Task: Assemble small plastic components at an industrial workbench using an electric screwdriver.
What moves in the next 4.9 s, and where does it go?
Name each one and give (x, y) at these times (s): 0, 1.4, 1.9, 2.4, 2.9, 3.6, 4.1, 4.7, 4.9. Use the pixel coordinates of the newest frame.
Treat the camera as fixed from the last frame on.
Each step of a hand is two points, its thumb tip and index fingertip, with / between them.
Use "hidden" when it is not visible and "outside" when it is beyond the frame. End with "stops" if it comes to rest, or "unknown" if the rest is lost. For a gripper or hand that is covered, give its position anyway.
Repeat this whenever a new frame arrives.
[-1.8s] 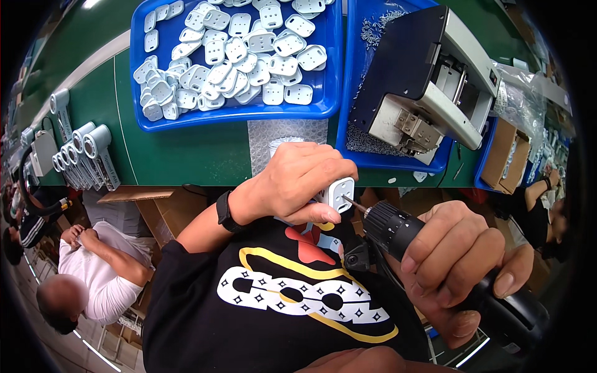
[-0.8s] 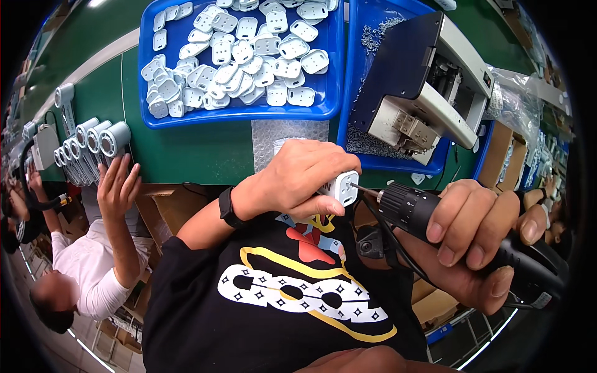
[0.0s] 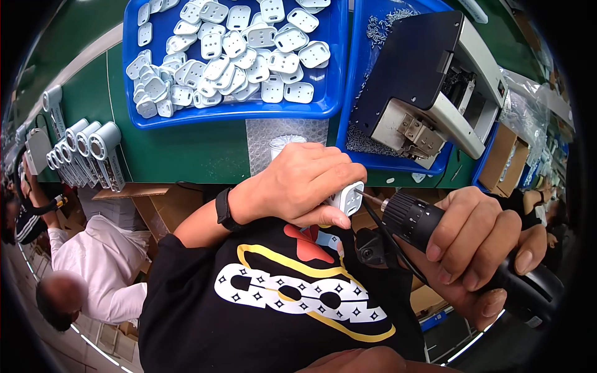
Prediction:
pale blue handheld fan body: (328, 186) outside stops
left hand: (352, 231)/(358, 179) (425, 284)/(496, 173) (527, 200)/(545, 110) unknown

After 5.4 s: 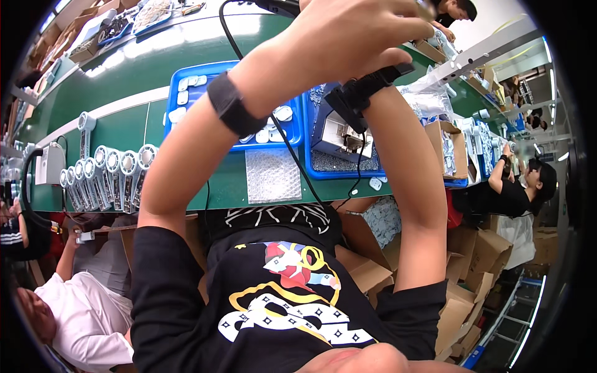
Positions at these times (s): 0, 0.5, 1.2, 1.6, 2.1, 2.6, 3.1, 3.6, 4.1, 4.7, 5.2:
black electric screwdriver: (291, 7) (314, 27) outside (387, 21) (357, 26) (330, 34) (294, 46) (324, 43) (354, 45) (329, 53) (329, 54)
left hand: (404, 42)/(405, 35) (346, 100)/(344, 76) (372, 48)/(376, 58) (404, 90)/(412, 102) (410, 140)/(413, 148) (393, 113)/(388, 95) (411, 127)/(411, 113) (447, 159)/(442, 140) (402, 155)/(400, 134) (421, 127)/(428, 115) (392, 150)/(402, 146)
right hand: (313, 19)/(316, 8) (303, 19)/(306, 16) outside outside outside (316, 21)/(314, 3) (282, 39)/(277, 20) (307, 30)/(298, 14) (345, 30)/(345, 12) (315, 43)/(311, 22) (318, 45)/(313, 22)

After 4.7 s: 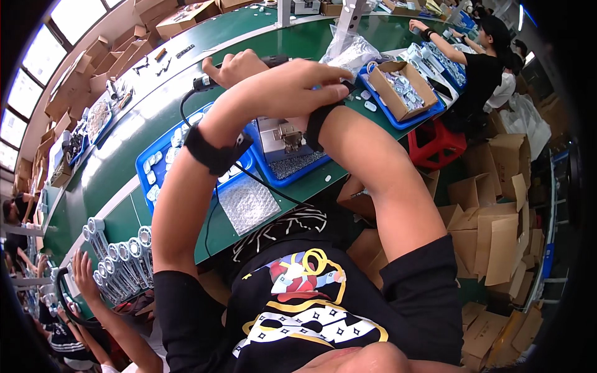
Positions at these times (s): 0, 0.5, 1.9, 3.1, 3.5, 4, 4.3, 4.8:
black electric screwdriver: (241, 74) (240, 75) (163, 189) (169, 189) (214, 111) (150, 161) (137, 201) (145, 235)
left hand: (338, 89)/(341, 73) (316, 129)/(321, 119) (212, 121)/(206, 111) (264, 238)/(259, 227) (194, 121)/(187, 121) (143, 81)/(140, 84) (101, 105)/(108, 103) (130, 108)/(124, 107)
right hand: (226, 72)/(209, 59) (228, 73)/(211, 58) (158, 212)/(142, 160) (179, 203)/(159, 176) (187, 149)/(194, 102) (144, 185)/(137, 146) (143, 218)/(122, 184) (151, 248)/(123, 214)

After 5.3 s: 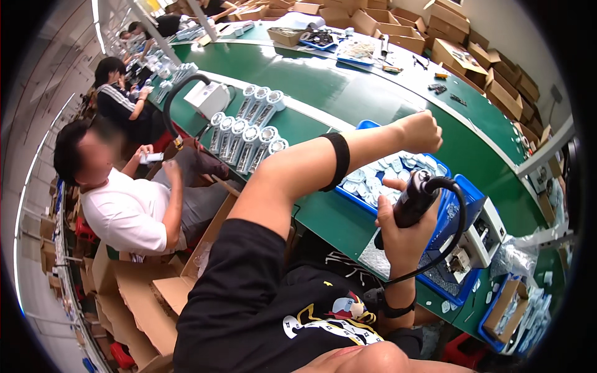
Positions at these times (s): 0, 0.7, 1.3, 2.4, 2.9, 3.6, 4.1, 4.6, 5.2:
black electric screwdriver: (409, 207) (370, 223) (383, 225) (414, 253) (409, 244) (381, 247) (384, 242) (389, 253) (385, 268)
left hand: (432, 140)/(427, 137) (390, 276)/(393, 275) (365, 329)/(368, 333) (363, 311)/(372, 307) (359, 317)/(372, 308) (353, 315)/(362, 306) (344, 316)/(359, 316) (350, 306)/(369, 300) (363, 300)/(371, 292)
right hand: (376, 202)/(407, 173) (354, 252)/(344, 215) (366, 247)/(373, 211) (382, 258)/(391, 215) (389, 255)/(403, 212) (372, 262)/(377, 232) (382, 258)/(388, 233) (370, 271)/(379, 228) (360, 277)/(373, 223)

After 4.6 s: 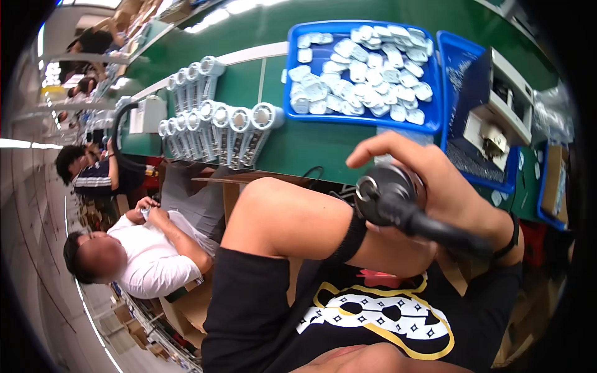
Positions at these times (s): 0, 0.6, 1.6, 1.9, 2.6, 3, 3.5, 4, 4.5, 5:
black electric screwdriver: (390, 194) (396, 208) (405, 195) (392, 216) (430, 141) (328, 81) (278, 99) (289, 173) (430, 143) (332, 162)
left hand: (390, 237)/(409, 223) (406, 217)/(411, 203) (394, 260)/(409, 249) (406, 257)/(427, 253) (398, 266)/(392, 254) outside/(313, 3) outside outside (405, 72)/(396, 70) (393, 250)/(399, 237)
right hand: (372, 228)/(360, 163) (370, 228)/(354, 154) (384, 233)/(366, 174) (366, 246)/(345, 200) (399, 170)/(396, 120) (298, 118)/(313, 44) (274, 127)/(268, 80) (274, 197)/(266, 162) (376, 155)/(389, 76) (323, 210)/(306, 167)

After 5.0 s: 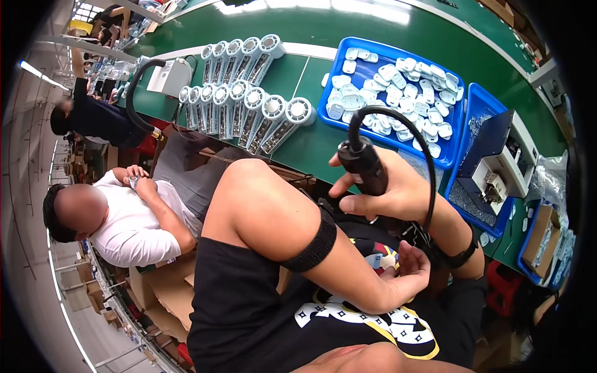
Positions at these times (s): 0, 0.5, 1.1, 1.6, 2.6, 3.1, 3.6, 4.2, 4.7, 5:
black electric screwdriver: (365, 170) (355, 180) (370, 201) (388, 194) (391, 217) (420, 240) (477, 250) (467, 172) (438, 110) (478, 148)
pale blue handheld fan body: (290, 122) (290, 122) (290, 122) (290, 122) (290, 122) (290, 122) (290, 122) (283, 128) (293, 139) (370, 162)
left hand: (384, 265)/(393, 254) (379, 273)/(389, 261) (378, 280)/(389, 268) (386, 279)/(401, 269) (383, 291)/(394, 273) (389, 290)/(394, 276) (399, 284)/(402, 280) (273, 155)/(265, 138) (288, 160)/(275, 144) (393, 193)/(368, 144)
right hand: (348, 211)/(337, 168) (337, 217)/(327, 177) (342, 235)/(332, 196) (370, 236)/(361, 207) (370, 251)/(365, 205) (385, 258)/(380, 192) (438, 254)/(465, 210) (445, 177)/(462, 164) (431, 128)/(449, 115) (448, 145)/(467, 131)

